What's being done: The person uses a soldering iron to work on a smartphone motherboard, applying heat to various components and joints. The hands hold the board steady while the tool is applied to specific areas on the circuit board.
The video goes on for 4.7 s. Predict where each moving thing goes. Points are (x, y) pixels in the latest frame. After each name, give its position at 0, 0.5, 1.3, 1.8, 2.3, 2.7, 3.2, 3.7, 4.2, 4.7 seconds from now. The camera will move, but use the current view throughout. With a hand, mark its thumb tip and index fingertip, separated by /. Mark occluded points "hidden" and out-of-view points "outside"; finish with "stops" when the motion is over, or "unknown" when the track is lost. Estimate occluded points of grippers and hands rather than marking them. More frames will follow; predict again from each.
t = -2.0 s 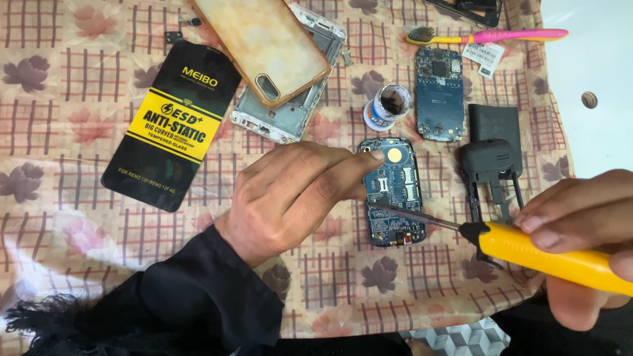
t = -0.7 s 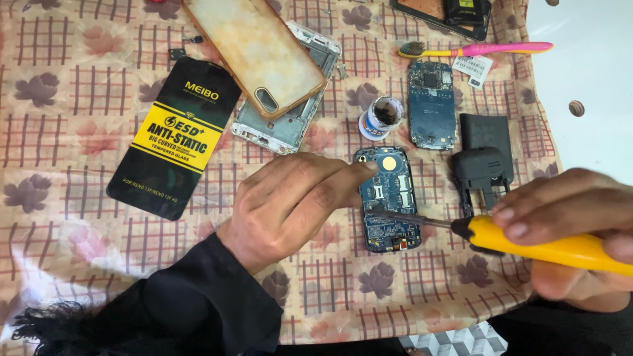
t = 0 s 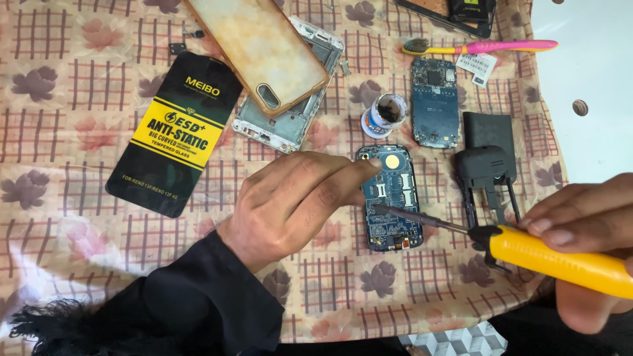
yellow soldering iron: (514, 246) (513, 247) (513, 250) (517, 250) (516, 252) (512, 257) (510, 254) (514, 256) (513, 257) (535, 255)
left hand: (363, 191)/(369, 161) (367, 204)/(379, 174) (361, 210)/(375, 168) (370, 205)/(378, 174) (367, 197)/(381, 167) (372, 195)/(390, 179) (376, 203)/(387, 176) (371, 209)/(383, 181) stops
right hand: (575, 309)/(563, 243) (574, 311)/(568, 255) (571, 322)/(619, 261) (573, 323)/(568, 264) (599, 337)/(601, 273) (603, 340)/(554, 257) (586, 333)/(572, 263) (598, 332)/(563, 258) (595, 339)/(550, 253) (611, 333)/(581, 250)

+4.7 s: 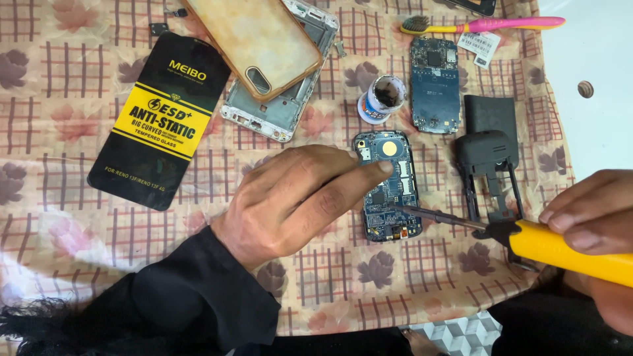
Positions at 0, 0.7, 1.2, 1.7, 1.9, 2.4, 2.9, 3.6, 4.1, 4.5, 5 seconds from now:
right hand: (608, 317)/(580, 235) (586, 308)/(572, 238) (596, 314)/(576, 243) (585, 295)/(566, 235) (591, 301)/(574, 250) (586, 311)/(566, 237) (602, 284)/(577, 239) (621, 307)/(570, 237) (627, 306)/(581, 238) (603, 275)/(567, 234) (613, 301)/(584, 223)

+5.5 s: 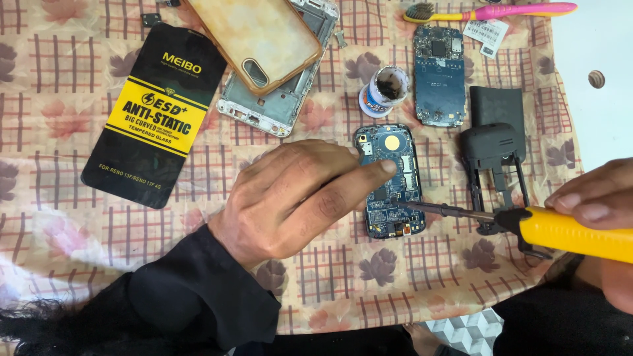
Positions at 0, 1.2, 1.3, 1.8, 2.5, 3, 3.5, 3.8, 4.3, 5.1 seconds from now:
yellow soldering iron: (543, 227) (544, 225) (543, 226) (536, 225) (543, 228) (544, 230) (546, 233) (545, 226) (557, 225) (548, 229)
right hand: (608, 279)/(582, 202) (588, 264)/(584, 212) (575, 236)/(575, 210) (581, 244)/(574, 215) (589, 267)/(579, 209) (569, 250)/(576, 216) (600, 285)/(581, 221) (594, 253)/(583, 232) (589, 245)/(598, 231) (581, 235)/(577, 217)

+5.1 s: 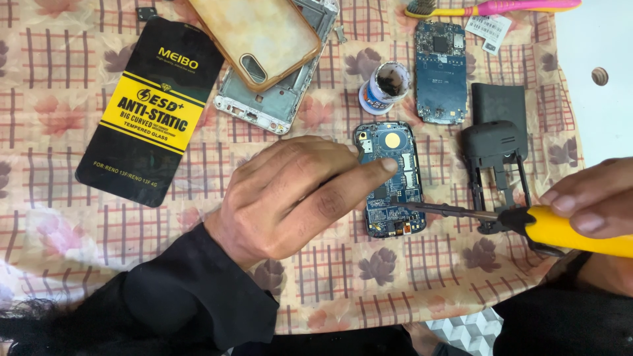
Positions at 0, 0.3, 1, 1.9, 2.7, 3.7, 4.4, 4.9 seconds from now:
yellow soldering iron: (549, 227) (550, 227) (550, 234) (555, 230) (538, 231) (540, 217) (548, 228) (547, 230)
right hand: (581, 234)/(578, 216) (580, 236)/(581, 221) (632, 297)/(582, 231) (590, 244)/(594, 223) (600, 282)/(574, 240) (560, 234)/(571, 207) (630, 296)/(580, 207) (627, 304)/(575, 214)

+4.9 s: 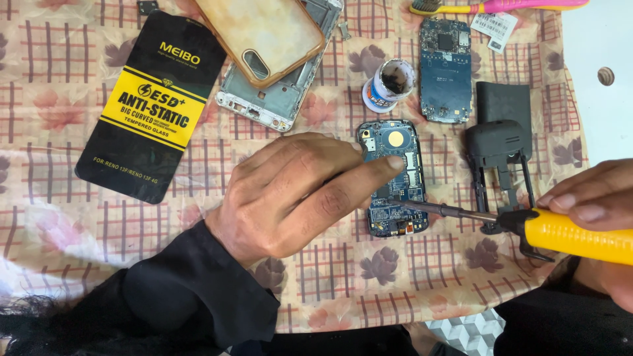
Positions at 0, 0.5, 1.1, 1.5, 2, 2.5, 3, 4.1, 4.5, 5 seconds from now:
yellow soldering iron: (549, 230) (550, 232) (561, 228) (545, 230) (548, 233) (550, 244) (550, 247) (551, 250) (575, 259) (549, 253)
right hand: (627, 305)/(577, 214) (626, 301)/(582, 213) (591, 240)/(597, 211) (618, 305)/(576, 216) (626, 297)/(585, 210) (602, 285)/(595, 232) (617, 305)/(584, 227) (584, 288)/(592, 238) (583, 285)/(589, 244) (610, 312)/(593, 245)

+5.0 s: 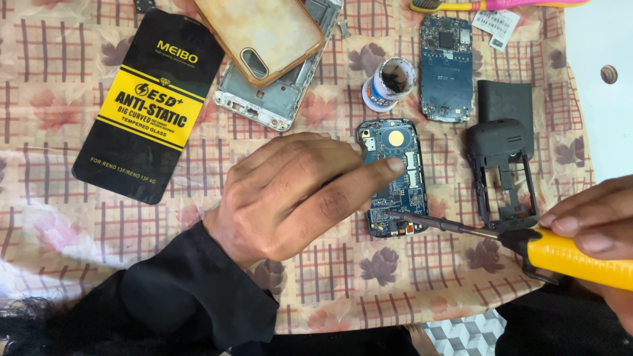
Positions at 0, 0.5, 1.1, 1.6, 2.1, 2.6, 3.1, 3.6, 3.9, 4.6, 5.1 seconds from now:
yellow soldering iron: (551, 252) (551, 252) (562, 259) (551, 254) (551, 254) (553, 253) (552, 256) (556, 262) (553, 259) (553, 260) (562, 263)
right hand: (612, 312)/(595, 244) (622, 315)/(580, 236) (565, 277)/(590, 246) (577, 276)/(583, 237) outside/(592, 244) outside/(587, 232) (605, 298)/(586, 231) (563, 266)/(590, 241) (603, 303)/(588, 250) (579, 286)/(569, 238) (572, 286)/(592, 260)

